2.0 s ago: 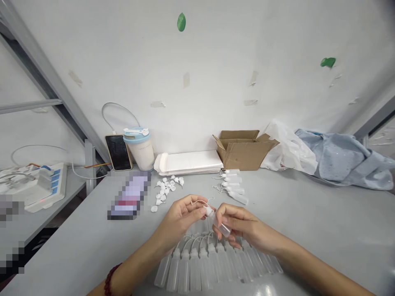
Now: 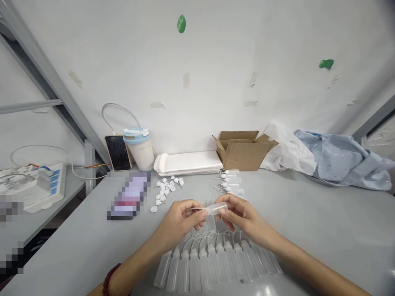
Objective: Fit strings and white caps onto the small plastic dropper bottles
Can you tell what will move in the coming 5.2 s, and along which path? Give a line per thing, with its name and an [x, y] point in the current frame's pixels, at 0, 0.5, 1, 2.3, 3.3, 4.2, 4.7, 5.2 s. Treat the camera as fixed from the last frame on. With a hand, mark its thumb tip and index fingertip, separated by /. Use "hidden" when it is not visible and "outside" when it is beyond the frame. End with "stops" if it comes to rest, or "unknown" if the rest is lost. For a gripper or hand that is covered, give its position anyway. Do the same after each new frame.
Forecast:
translucent dropper bottle: [217, 209] [216, 212] [218, 214] [236, 204] stops
translucent dropper bottle: hidden hidden hidden [215, 220] [217, 208] [225, 202] [221, 210] [232, 198]
white nozzle cap: [205, 211] [205, 213] [206, 216] [227, 204] [228, 203] hidden hidden hidden
white nozzle cap: [154, 209] [154, 209] [154, 209] hidden [155, 205] [165, 206] [192, 212] [191, 203]
left hand: [208, 211]/[209, 216] [209, 217]/[209, 216] [211, 212]/[208, 234] [167, 188]/[166, 191] [155, 205]/[153, 207] [166, 206]/[158, 213] [200, 214]/[192, 213] [197, 201]/[194, 205]
right hand: [220, 209]/[216, 208] [220, 206]/[222, 222] [223, 213]/[222, 221] [236, 199]/[248, 213] [218, 225]/[213, 227] [226, 207]/[228, 214] [221, 219]/[219, 217] [229, 200]/[226, 191]

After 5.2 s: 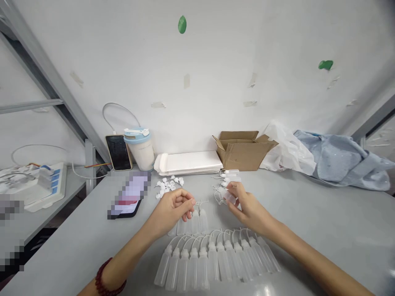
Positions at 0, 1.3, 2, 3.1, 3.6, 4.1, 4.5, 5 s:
translucent dropper bottle: [231, 198] [225, 219] [220, 213] [219, 219] [219, 222] [218, 220] [223, 208] [223, 216]
white nozzle cap: [191, 202] [199, 218] [197, 216] [198, 218] [197, 217] [195, 213] [199, 212] [204, 212]
left hand: [197, 200]/[194, 205] [212, 224]/[215, 221] [205, 218]/[208, 220] [208, 220]/[208, 227] [209, 223]/[210, 221] [210, 215]/[208, 215] [204, 214]/[208, 207] [209, 213]/[212, 221]
right hand: [229, 200]/[226, 191] [220, 220]/[216, 222] [218, 220]/[214, 214] [218, 224]/[213, 220] [217, 227]/[212, 223] [218, 223]/[209, 215] [220, 210]/[217, 204] [218, 217]/[217, 218]

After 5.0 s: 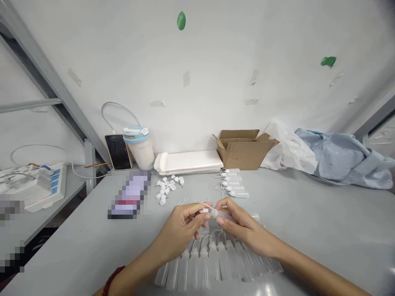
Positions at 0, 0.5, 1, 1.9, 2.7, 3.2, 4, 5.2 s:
translucent dropper bottle: [223, 215] [226, 221] [226, 225] [225, 227] [226, 227] [225, 226] [221, 213] [218, 219]
white nozzle cap: [205, 212] [214, 218] [215, 221] [214, 224] [216, 222] [215, 222] [210, 214] [208, 219]
left hand: [210, 213]/[213, 221] [213, 217]/[211, 219] [213, 221]/[214, 221] [215, 219]/[211, 239] [216, 226]/[221, 226] [217, 222]/[216, 239] [211, 213]/[210, 227] [210, 218]/[205, 240]
right hand: [218, 217]/[217, 217] [218, 224]/[215, 220] [220, 222]/[216, 220] [220, 222]/[216, 218] [220, 216]/[216, 218] [220, 218]/[216, 218] [223, 214]/[220, 218] [219, 217]/[225, 231]

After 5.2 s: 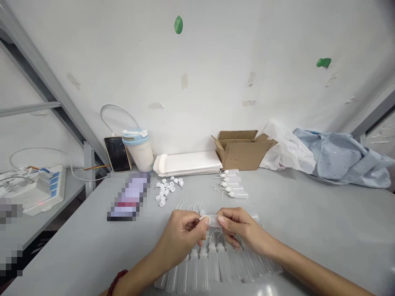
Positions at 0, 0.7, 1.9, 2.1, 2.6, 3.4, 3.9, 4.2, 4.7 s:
translucent dropper bottle: [253, 218] [253, 218] [242, 195] [240, 195] [241, 198] stops
translucent dropper bottle: [216, 220] [229, 187] [235, 190] stops
translucent dropper bottle: hidden [204, 221] [204, 221] [204, 221] [203, 222] [212, 209] [212, 210] [211, 215] [215, 217]
white nozzle cap: hidden [237, 219] [233, 193] stops
white nozzle cap: [205, 220] [219, 186] [226, 188] stops
white nozzle cap: hidden hidden hidden hidden hidden hidden [199, 207] [203, 212] [206, 214]
left hand: [209, 219]/[204, 242] [200, 200]/[203, 209] [189, 195]/[191, 195] [173, 189]/[175, 189] [167, 196]/[172, 191] [172, 194]/[178, 191] [202, 212]/[202, 205] [205, 215]/[208, 214] [209, 219]/[211, 214]
right hand: [218, 218]/[224, 232] [230, 188]/[228, 187] [239, 196]/[236, 193] [240, 189]/[237, 186] [216, 230]/[204, 222] [216, 219]/[212, 220] [223, 221]/[214, 224] [224, 224]/[215, 228] [220, 213]/[217, 223]

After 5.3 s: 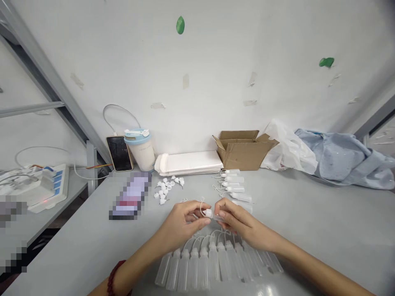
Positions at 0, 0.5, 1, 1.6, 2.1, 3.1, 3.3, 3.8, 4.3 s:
translucent dropper bottle: [217, 216] [217, 218] [216, 215] [216, 215] [217, 216] [236, 181] [236, 181] [239, 185] [239, 185]
white nozzle cap: [208, 213] [209, 216] [204, 214] [207, 213] [209, 215] [227, 181] [227, 182] [230, 185] [230, 185]
white nozzle cap: hidden hidden hidden hidden hidden [163, 202] [163, 202] [164, 202] [175, 197]
left hand: [211, 219]/[212, 210] [212, 219]/[212, 222] [207, 208]/[202, 228] [208, 211]/[211, 222] [210, 217]/[211, 227] [160, 176]/[162, 171] [159, 181]/[161, 179] [164, 202]/[163, 204] [177, 196]/[176, 200]
right hand: [221, 210]/[218, 219] [219, 215]/[217, 219] [215, 220]/[213, 216] [217, 213]/[218, 228] [216, 215]/[216, 228] [238, 181]/[235, 181] [238, 184]/[236, 181] [226, 201]/[219, 195] [204, 232]/[194, 225]

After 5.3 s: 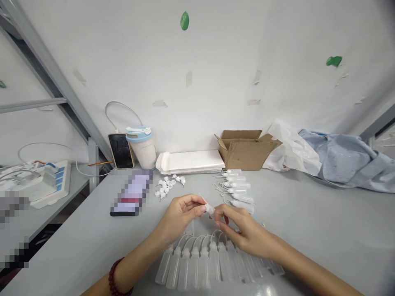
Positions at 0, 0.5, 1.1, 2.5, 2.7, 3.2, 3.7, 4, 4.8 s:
translucent dropper bottle: [217, 215] [219, 216] [219, 219] [219, 214] [218, 215] [217, 214] [219, 216] [220, 218] [241, 186]
white nozzle cap: [207, 208] [209, 211] [210, 216] [208, 212] [208, 214] [208, 215] [211, 216] [210, 217] [231, 185]
left hand: [207, 207]/[208, 206] [210, 214]/[211, 210] [211, 221]/[212, 216] [210, 213]/[210, 223] [212, 217]/[213, 225] [211, 212]/[210, 228] [212, 218]/[210, 226] [209, 222]/[216, 224] [163, 193]/[161, 196]
right hand: [221, 223]/[217, 226] [220, 215]/[220, 219] [219, 216]/[221, 218] [218, 213]/[216, 217] [221, 209]/[221, 221] [220, 211]/[215, 213] [220, 208]/[230, 224] [220, 210]/[232, 225] [239, 186]/[236, 183]

